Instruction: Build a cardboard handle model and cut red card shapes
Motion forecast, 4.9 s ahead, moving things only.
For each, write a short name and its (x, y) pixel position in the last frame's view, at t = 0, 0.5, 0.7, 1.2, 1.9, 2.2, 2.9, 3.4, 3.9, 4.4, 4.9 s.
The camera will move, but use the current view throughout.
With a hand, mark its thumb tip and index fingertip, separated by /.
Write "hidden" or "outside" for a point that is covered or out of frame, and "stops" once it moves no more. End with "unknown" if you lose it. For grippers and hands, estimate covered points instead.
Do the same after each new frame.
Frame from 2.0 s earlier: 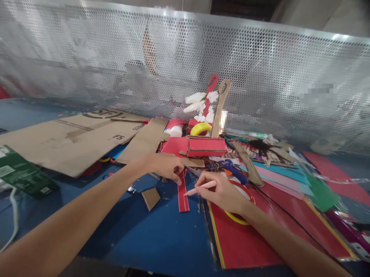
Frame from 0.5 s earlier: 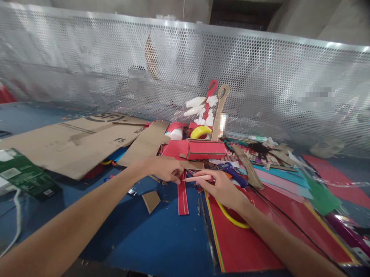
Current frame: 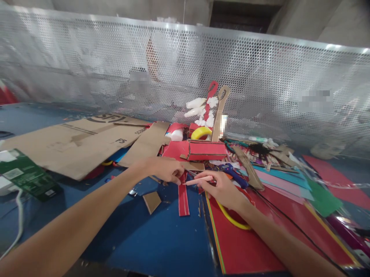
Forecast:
pink pen: (199, 180) (199, 179) (199, 180) (199, 185) (200, 186) (199, 179) (206, 181) (193, 206) stops
red card strip with white lines: (183, 197) (183, 196) (183, 196) (183, 195) (183, 195) (183, 196) (182, 194) (179, 192) (179, 188) (184, 173) (193, 161)
left hand: (179, 184)/(176, 182) (179, 183)/(176, 182) (179, 184)/(176, 182) (179, 184)/(176, 182) (179, 184)/(176, 182) (179, 184)/(176, 182) (178, 180)/(176, 175) (179, 175)/(178, 171) (180, 174)/(181, 168) (187, 154)/(185, 154) (189, 144)/(189, 131)
right hand: (200, 181)/(195, 181) (199, 180)/(194, 180) (200, 180)/(195, 181) (201, 183)/(196, 186) (201, 184)/(198, 189) (199, 180)/(195, 179) (206, 184)/(200, 185) (201, 211)/(191, 210) (204, 201)/(193, 203) (197, 180)/(196, 172) (196, 167)/(197, 170)

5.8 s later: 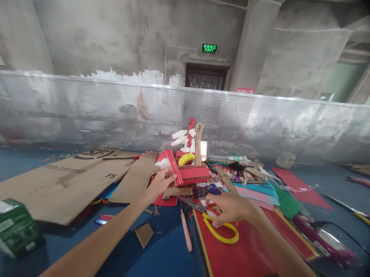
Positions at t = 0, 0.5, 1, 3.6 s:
red card strip with white lines: (174, 168) (165, 160) (163, 158) (166, 162)
scissors with yellow and red handles: (209, 215) (213, 209) (200, 193) (196, 196)
left hand: (179, 176)/(174, 178) (169, 167)/(167, 171) (170, 167)/(168, 168) (174, 168)/(173, 172)
right hand: (217, 226)/(209, 208) (219, 219)/(212, 206) (195, 203)/(194, 199) (195, 201)/(189, 194)

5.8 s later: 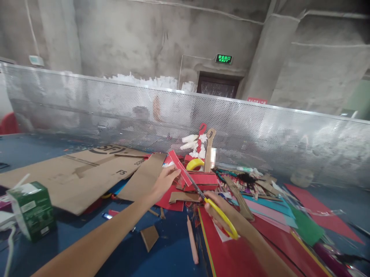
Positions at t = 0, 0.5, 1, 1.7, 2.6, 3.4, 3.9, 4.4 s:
red card strip with white lines: (180, 168) (181, 169) (184, 171) (183, 172) (184, 174) (180, 179) (183, 180) (183, 180)
scissors with yellow and red handles: (209, 202) (209, 202) (209, 202) (209, 202) (209, 202) (217, 203) (221, 203) (220, 203)
left hand: (183, 170)/(179, 176) (184, 172)/(181, 179) (185, 173)/(181, 180) (183, 170)/(180, 178) (183, 172)/(180, 179) (186, 175)/(182, 180) (189, 180)/(186, 184) (188, 180)/(186, 185)

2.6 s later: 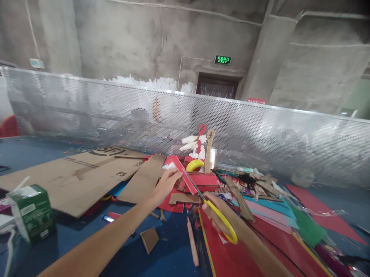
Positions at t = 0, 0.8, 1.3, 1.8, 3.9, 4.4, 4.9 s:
red card strip with white lines: (184, 175) (180, 181) (183, 181) (184, 181) (184, 181) (181, 173) (189, 187)
scissors with yellow and red handles: (209, 203) (217, 204) (221, 204) (220, 204) hidden (220, 212) (210, 225)
left hand: (183, 173)/(180, 181) (186, 176)/(182, 181) (189, 181)/(186, 185) (188, 181)/(186, 186) (188, 180)/(186, 186) (185, 175)/(183, 182) (195, 187)/(190, 191)

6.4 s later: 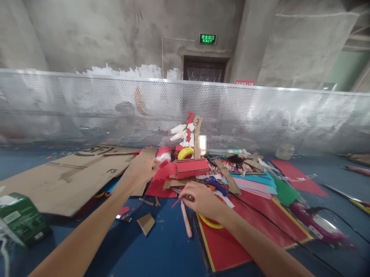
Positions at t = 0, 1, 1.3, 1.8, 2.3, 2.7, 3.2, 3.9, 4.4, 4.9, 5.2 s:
thin red card offcut: (177, 202) (179, 210) stops
blue hot glue gun: (215, 184) (215, 184) (212, 179) (213, 173) (214, 167) (221, 156) (218, 168) (216, 169) (214, 168) (216, 167) (212, 167)
right hand: (183, 199)/(179, 201) (209, 173)/(208, 173) (216, 186)/(221, 184) (216, 180)/(223, 185) (221, 172)/(223, 178) (227, 165)/(226, 166) (218, 176)/(216, 177) (216, 176)/(215, 174) (213, 175)/(215, 176) (217, 175)/(216, 176) (212, 174)/(212, 173)

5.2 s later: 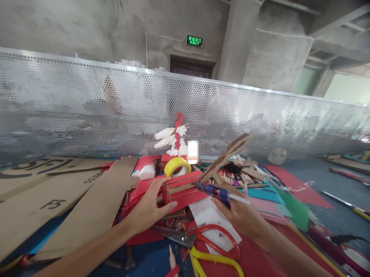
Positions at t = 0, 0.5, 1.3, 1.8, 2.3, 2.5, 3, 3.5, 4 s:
blue hot glue gun: (216, 192) (213, 194) (204, 196) (206, 196) (204, 195) (199, 195) (199, 195) (217, 190) (217, 188)
right hand: (213, 198)/(212, 195) (211, 199)/(211, 198) (205, 203)/(207, 204) (204, 203)/(206, 203) (201, 202)/(204, 201) (197, 202)/(200, 202) (197, 201)/(198, 201) (214, 197)/(214, 191) (216, 194)/(218, 200)

